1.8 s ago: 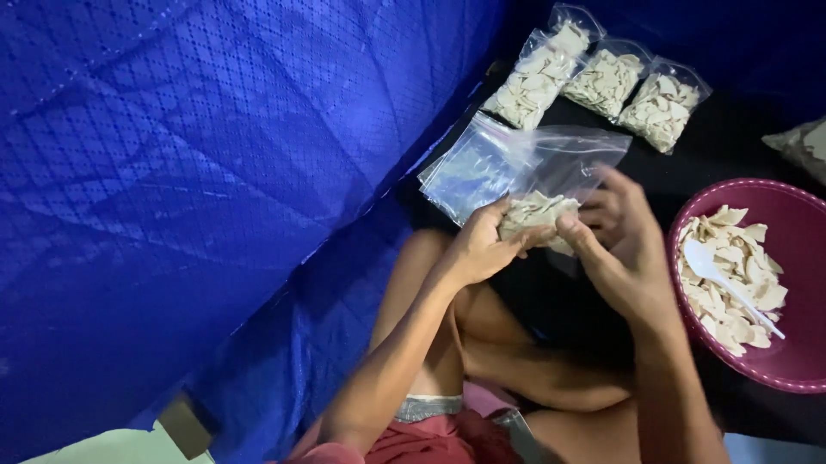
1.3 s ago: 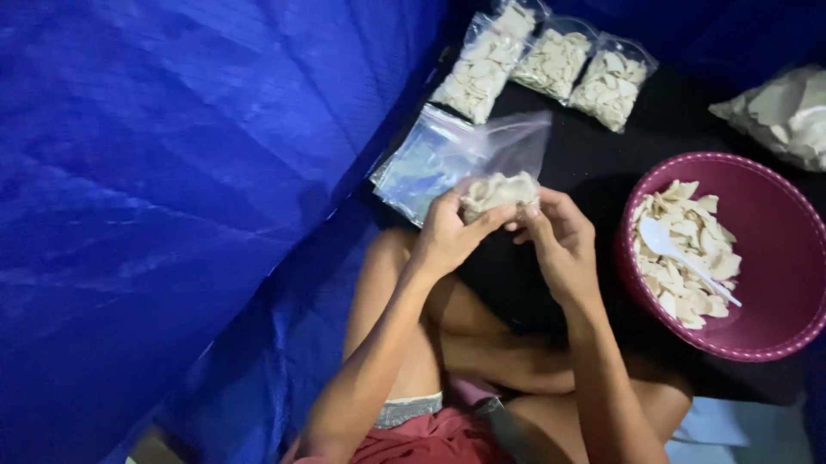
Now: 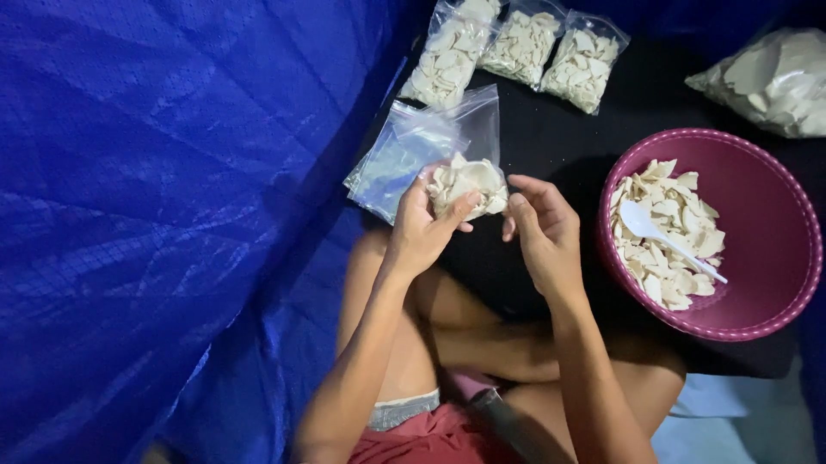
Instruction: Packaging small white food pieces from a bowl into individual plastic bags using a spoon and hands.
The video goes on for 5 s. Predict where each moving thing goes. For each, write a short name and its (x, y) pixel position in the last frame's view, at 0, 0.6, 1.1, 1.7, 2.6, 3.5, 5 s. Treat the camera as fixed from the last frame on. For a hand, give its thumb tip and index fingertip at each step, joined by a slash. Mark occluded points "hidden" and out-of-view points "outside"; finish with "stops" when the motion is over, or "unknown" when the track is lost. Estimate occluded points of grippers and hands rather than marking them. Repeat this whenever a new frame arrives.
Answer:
clear zip bag partly filled with white pieces: (467, 161) (495, 204) (473, 178) (480, 198) (524, 210) (559, 215) (580, 214)
white plastic spoon: (662, 236) (662, 236) (662, 236) (662, 236) (662, 236) (677, 235) (672, 218)
left hand: (475, 196)/(458, 165) (490, 242)/(489, 198) (461, 187)/(438, 167) (438, 174)/(434, 179) (528, 272)/(536, 156) (575, 271)/(591, 174) (597, 267)/(607, 170)
right hand: (515, 198)/(511, 177) (515, 191)/(519, 174) (532, 173)/(533, 195) (537, 200)/(529, 208) (545, 211)/(534, 215) (706, 260)/(711, 236) (727, 250)/(707, 227)

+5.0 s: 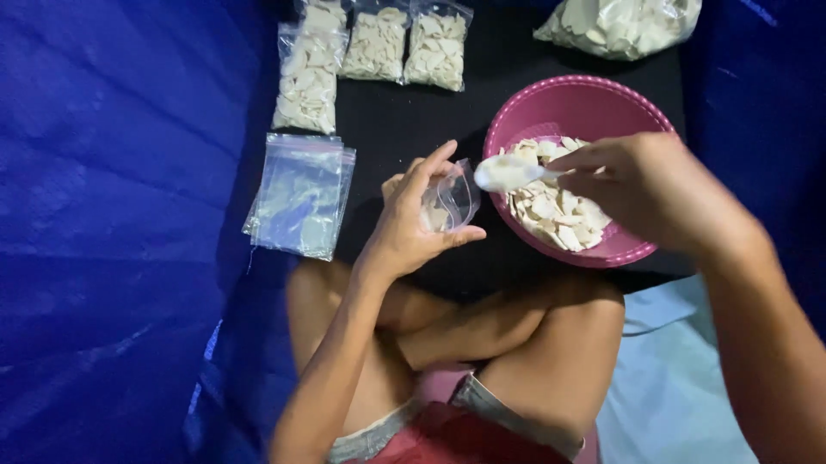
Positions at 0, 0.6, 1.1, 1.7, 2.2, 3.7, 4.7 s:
clear zip bag partly filled with white pieces: (447, 197) (456, 198) (460, 195) (459, 193) (446, 186) (356, 219) (347, 226)
white plastic spoon: (532, 173) (574, 152) (570, 168) (553, 154) (559, 172) stops
left hand: (481, 240)/(453, 149) (489, 233)/(471, 148) (497, 236)/(471, 141) (495, 231)/(464, 135) (474, 212)/(446, 126) (335, 221)/(329, 215) (326, 225)/(320, 233)
right hand: (578, 189)/(558, 173) (604, 160)/(586, 152) (605, 187)/(592, 167) (593, 174)/(578, 156) (464, 226)/(461, 214) (405, 206)/(396, 175) (388, 241)/(397, 183)

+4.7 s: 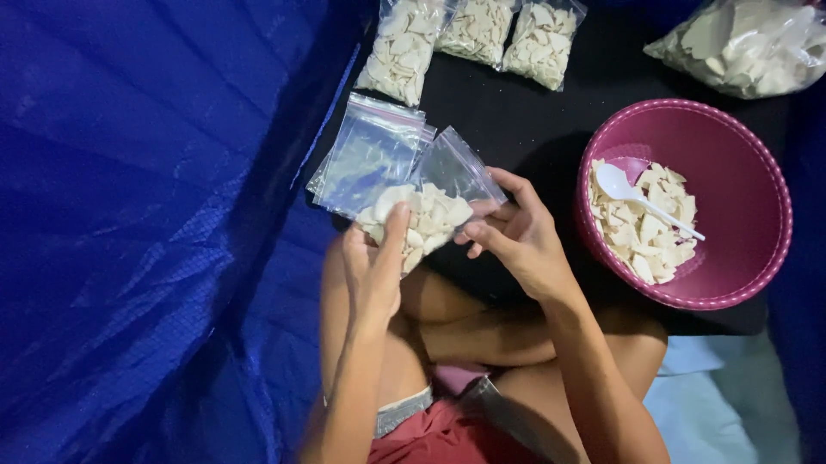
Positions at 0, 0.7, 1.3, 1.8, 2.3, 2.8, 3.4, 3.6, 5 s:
clear zip bag partly filled with white pieces: (431, 204) (447, 213) (479, 173) (484, 183) (483, 176) (487, 186) (501, 181) (461, 209) (486, 179)
left hand: (416, 197)/(399, 205) (457, 225)/(445, 217) (490, 186)/(474, 174) (481, 183)/(471, 177) (491, 176)/(482, 176) (488, 184)/(483, 174) (489, 213)/(467, 173) (421, 191)/(414, 169) (483, 230)/(476, 127)
right hand: (471, 229)/(489, 172) (480, 197)/(483, 162) (509, 180)/(495, 177) (504, 180)/(495, 174) (513, 173)/(497, 160) (498, 184)/(498, 180) (521, 171)/(533, 147) (499, 189)/(505, 167) (515, 190)/(509, 198)

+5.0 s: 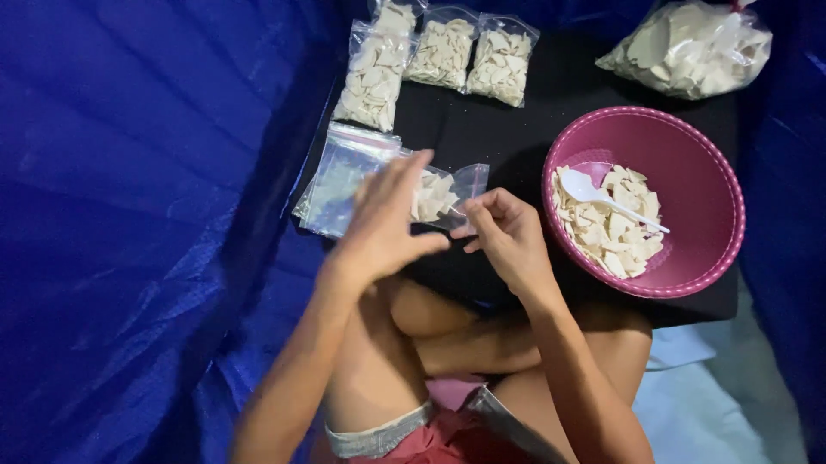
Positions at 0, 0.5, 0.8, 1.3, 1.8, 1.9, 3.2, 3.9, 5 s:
clear zip bag partly filled with white pieces: (441, 196) (475, 196) (478, 194) (468, 169) (519, 193) (515, 192) (475, 229) (402, 220) (401, 222)
white plastic spoon: (605, 198) (602, 193) (596, 190) (605, 195) (634, 188) (597, 191) hidden (590, 199) (590, 199)
left hand: (444, 244)/(426, 149) (484, 230)/(493, 151) (497, 220)/(494, 143) (501, 188)/(487, 89) (539, 232)/(531, 126) (539, 235)/(525, 125) (464, 261)/(479, 248) (401, 215)/(354, 182) (386, 218)/(378, 219)
right hand: (469, 204)/(465, 212) (630, 199)/(634, 182) (617, 208)/(619, 206) (630, 205)/(616, 201) (651, 205)/(646, 185) (632, 211)/(622, 187) (497, 235)/(484, 181) (446, 203)/(441, 216) (448, 188)/(444, 204)

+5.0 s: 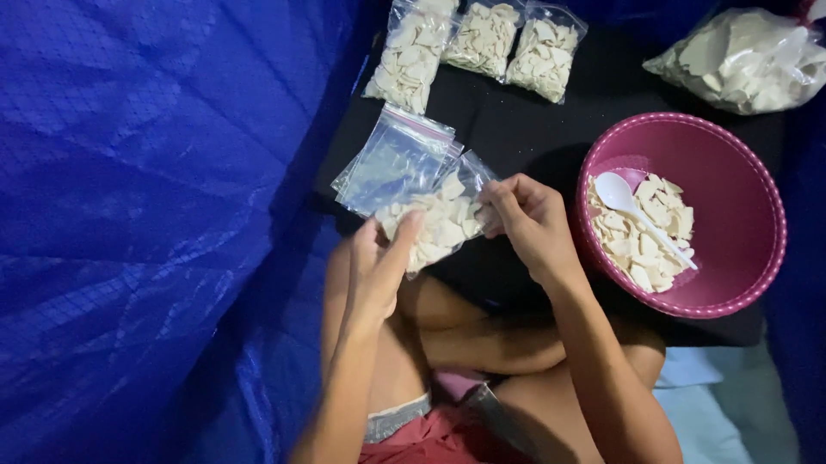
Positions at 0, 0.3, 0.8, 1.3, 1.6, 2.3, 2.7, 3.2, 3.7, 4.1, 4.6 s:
clear zip bag partly filled with white pieces: (439, 217) (454, 229) (465, 231) (493, 181) (490, 201) (488, 192) (487, 184) (476, 189) (428, 214) (432, 220) (440, 222)
stack of empty clear zip bags: (398, 160) (398, 160) (398, 160) (398, 160) (398, 160) (398, 160) (407, 152) (361, 157) stops
left hand: (425, 211)/(414, 212) (445, 256)/(427, 216) (454, 234)/(461, 218) (482, 258)/(476, 204) (452, 241)/(446, 227) (427, 205)/(435, 186) (436, 185)/(408, 140) (438, 210)/(407, 160) (396, 203)/(378, 186) (404, 208)/(395, 196) (415, 208)/(395, 193)
right hand: (491, 186)/(484, 202) (492, 186)/(487, 199) (498, 184)/(487, 188) (476, 211)/(500, 153) (494, 198)/(481, 156) (532, 160)/(537, 144) (525, 147)/(529, 128) (520, 156)/(528, 140) (466, 203)/(461, 203) (471, 211)/(463, 224) (493, 211)/(478, 226)

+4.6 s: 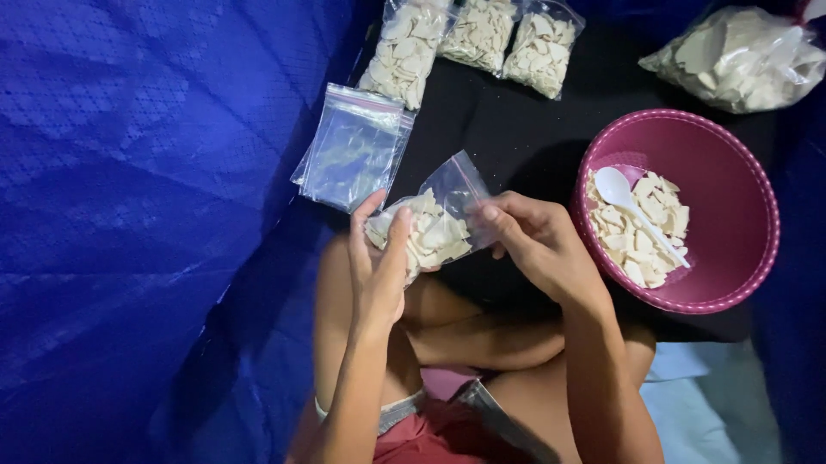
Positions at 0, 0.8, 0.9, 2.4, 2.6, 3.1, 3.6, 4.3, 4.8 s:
clear zip bag partly filled with white pieces: (434, 219) (531, 189) (531, 201) (526, 205) (525, 202) (521, 201) (519, 193) (491, 177) (515, 173)
white plastic spoon: (634, 209) (634, 209) (634, 209) (703, 219) (671, 214) (610, 188) (697, 230) stops
left hand: (409, 205)/(389, 190) (529, 252)/(541, 137) (544, 252)/(560, 141) (537, 243)/(550, 143) (536, 242)/(546, 138) (532, 239)/(541, 134) (533, 233)/(533, 128) (504, 213)/(483, 172) (512, 229)/(496, 156)
right hand: (487, 208)/(471, 224) (535, 220)/(526, 211) (596, 199)/(578, 192) (723, 239)/(703, 223) (692, 234)/(672, 212) (617, 207)/(617, 216) (593, 220)/(592, 194) (540, 162)/(552, 97) (477, 202)/(511, 144)

